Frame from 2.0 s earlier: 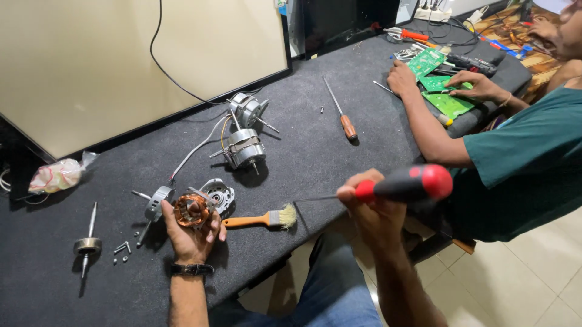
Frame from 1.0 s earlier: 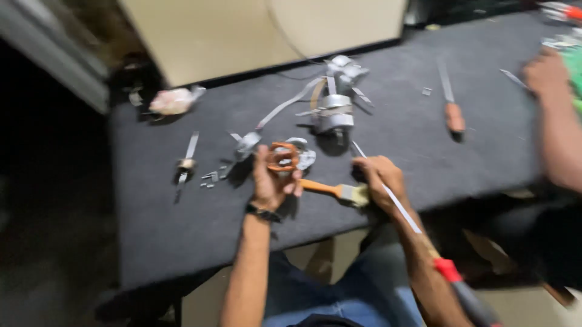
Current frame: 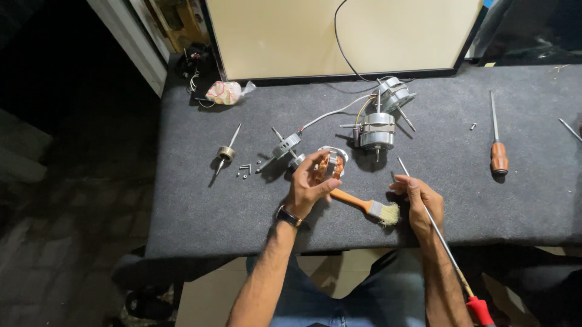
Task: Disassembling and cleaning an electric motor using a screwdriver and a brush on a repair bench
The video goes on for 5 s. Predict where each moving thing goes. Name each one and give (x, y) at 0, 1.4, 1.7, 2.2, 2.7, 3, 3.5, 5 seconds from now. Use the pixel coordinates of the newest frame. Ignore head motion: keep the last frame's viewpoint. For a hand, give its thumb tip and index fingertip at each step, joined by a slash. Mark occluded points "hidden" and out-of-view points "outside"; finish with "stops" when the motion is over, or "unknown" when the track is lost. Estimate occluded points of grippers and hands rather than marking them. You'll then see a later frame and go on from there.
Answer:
copper-wound motor stator: (329, 166) (324, 165) (324, 166) (323, 169) (323, 167) (324, 166) (324, 166) (315, 162)
left hand: (340, 185)/(330, 152) (332, 177)/(315, 147) (336, 180)/(314, 150) (335, 181)/(315, 154) (336, 180)/(314, 150) (337, 180)/(317, 151) (336, 179)/(315, 150) (308, 170)/(300, 144)
right hand: (411, 180)/(394, 179) (409, 180)/(395, 177) (409, 180)/(395, 178) (410, 180)/(396, 178) (410, 180)/(395, 178) (410, 180)/(396, 178) (413, 180)/(400, 176) (412, 184)/(407, 168)

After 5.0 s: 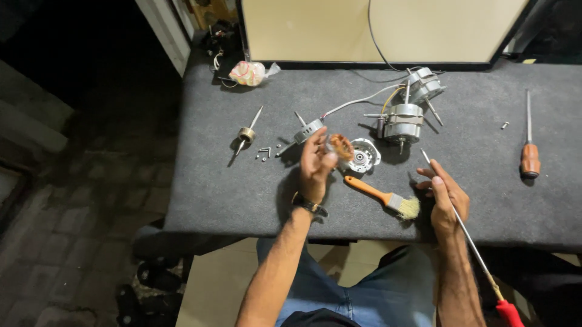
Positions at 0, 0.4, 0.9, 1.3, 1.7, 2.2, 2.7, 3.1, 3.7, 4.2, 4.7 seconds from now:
long screwdriver with red and black handle: (486, 272) (488, 277) (494, 277) (500, 277) (478, 245) (488, 234) (489, 226) (492, 195) stops
copper-wound motor stator: (339, 149) (349, 162) (343, 162) (344, 164) (342, 158) (344, 161) (346, 161) (347, 161) (344, 161) (339, 164) (338, 160)
paintbrush with orange handle: (383, 196) (383, 196) (383, 196) (383, 196) (383, 196) (383, 196) (383, 196) (383, 196) (367, 191) (390, 185) (365, 194)
left hand: (332, 156)/(324, 130) (355, 158)/(349, 144) (335, 144)/(346, 143) (336, 141)/(347, 144) (339, 141)/(345, 142) (340, 141)/(345, 143) (342, 143)/(345, 144) (342, 143)/(346, 144) (341, 144)/(343, 144) (326, 140)/(340, 145) (319, 137)/(339, 145)
right hand: (437, 179)/(433, 162) (438, 181)/(433, 164) (437, 181)/(431, 165) (414, 182)/(407, 166) (392, 170)/(380, 157) (387, 177)/(371, 168) (435, 153)/(424, 147) (472, 113)/(443, 119) (367, 198)/(372, 186) (384, 194)/(381, 186) (346, 191)/(344, 190)

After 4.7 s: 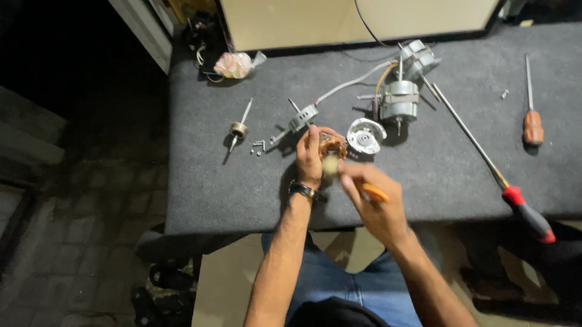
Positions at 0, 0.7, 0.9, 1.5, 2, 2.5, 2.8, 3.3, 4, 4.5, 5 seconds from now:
copper-wound motor stator: (332, 148) (328, 159) (323, 157) (338, 141) (340, 146) (323, 142) (329, 142) (327, 138) (333, 138) (333, 142) (329, 143)
paintbrush with orange handle: (356, 182) (366, 177) (381, 188) (399, 177) (403, 181) (410, 168) (387, 171) (386, 167) (392, 187) (399, 190) (399, 192)
left hand: (311, 127)/(332, 133) (306, 126)/(326, 142) (302, 127)/(321, 141) (325, 148)/(334, 120) (338, 148)/(343, 139) (305, 131)/(333, 133) (313, 132)/(337, 131) (305, 132)/(337, 134) (319, 135)/(337, 133) (318, 134)/(341, 134) (311, 133)/(338, 138)
right hand: (341, 179)/(338, 179) (358, 170)/(355, 174) (371, 179)/(365, 183) (391, 175)/(400, 158) (390, 175)/(387, 166) (400, 166)/(390, 161) (380, 170)/(371, 162) (368, 176)/(361, 163) (372, 191)/(364, 180) (381, 192)/(371, 181) (379, 194)/(369, 183)

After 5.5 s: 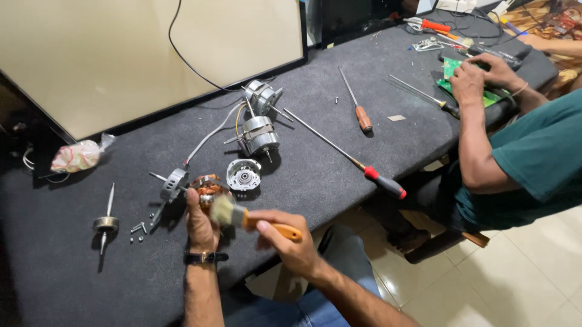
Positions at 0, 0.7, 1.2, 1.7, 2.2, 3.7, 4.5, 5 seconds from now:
paintbrush with orange handle: (255, 222) (242, 219) (247, 228) (254, 233) (271, 204) (283, 198) stops
right hand: (258, 224)/(246, 217) (247, 223)/(238, 219) (248, 227)/(239, 225) (255, 229)/(245, 227) (276, 200)/(266, 196) (405, 128)/(403, 129) (390, 119)/(394, 118) (395, 117)/(394, 117)

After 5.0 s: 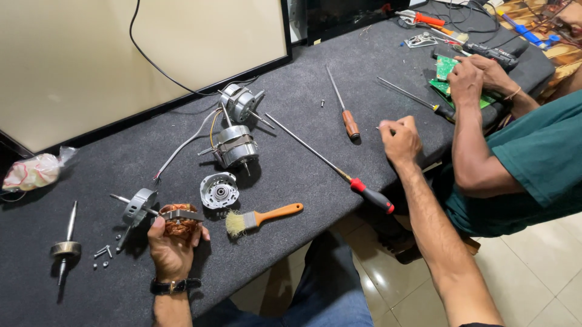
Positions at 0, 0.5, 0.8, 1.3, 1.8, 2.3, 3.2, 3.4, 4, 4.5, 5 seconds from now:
copper-wound motor stator: (178, 221) (180, 220) (181, 218) (183, 217) (184, 217) (183, 219) (197, 206) (197, 206) (194, 215) (203, 215) (203, 217)
small flat metal blade: (380, 128) (379, 133) (383, 128) (359, 148) (320, 180) (274, 205) (213, 208) (210, 200) (222, 199) (228, 188) (199, 205)
left hand: (162, 219)/(187, 213) (163, 220)/(188, 212) (162, 217)/(178, 204) (167, 217)/(180, 205) (170, 216)/(182, 205) (173, 215)/(184, 207) (214, 221)/(190, 190) (212, 220)/(194, 192) (212, 229)/(187, 198) (224, 228)/(194, 196) (223, 228)/(198, 195)
right hand: (383, 125)/(383, 124) (385, 135)/(379, 129) (385, 132)/(382, 126) (384, 133)/(386, 127) (328, 172)/(330, 167) (294, 189)/(292, 186) (240, 198)/(242, 193) (236, 191)/(237, 188) (240, 192)/(239, 191) (246, 187)/(246, 186) (228, 204)/(224, 199)

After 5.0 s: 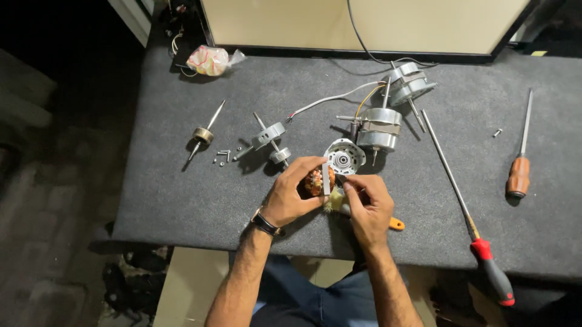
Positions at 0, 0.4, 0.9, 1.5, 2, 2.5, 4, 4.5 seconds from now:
copper-wound motor stator: (320, 180) (315, 180) (310, 195) (307, 184) (308, 186) (304, 190) (320, 192) (326, 186)
small flat metal blade: (342, 179) (355, 175) (356, 174) (354, 173) (355, 173) (356, 174) (358, 180) (358, 180)
left hand: (330, 200)/(328, 158) (321, 197)/(322, 163) (322, 215)/(309, 165) (319, 205)/(308, 160) (308, 204)/(312, 165) (315, 203)/(314, 176) (328, 206)/(325, 170) (327, 202)/(325, 167)
right hand: (347, 182)/(347, 175) (357, 179)/(358, 174) (360, 178)/(362, 172) (358, 179)/(359, 175) (356, 179)/(358, 175) (359, 179)/(359, 175) (361, 184)/(362, 179) (363, 185)/(361, 182)

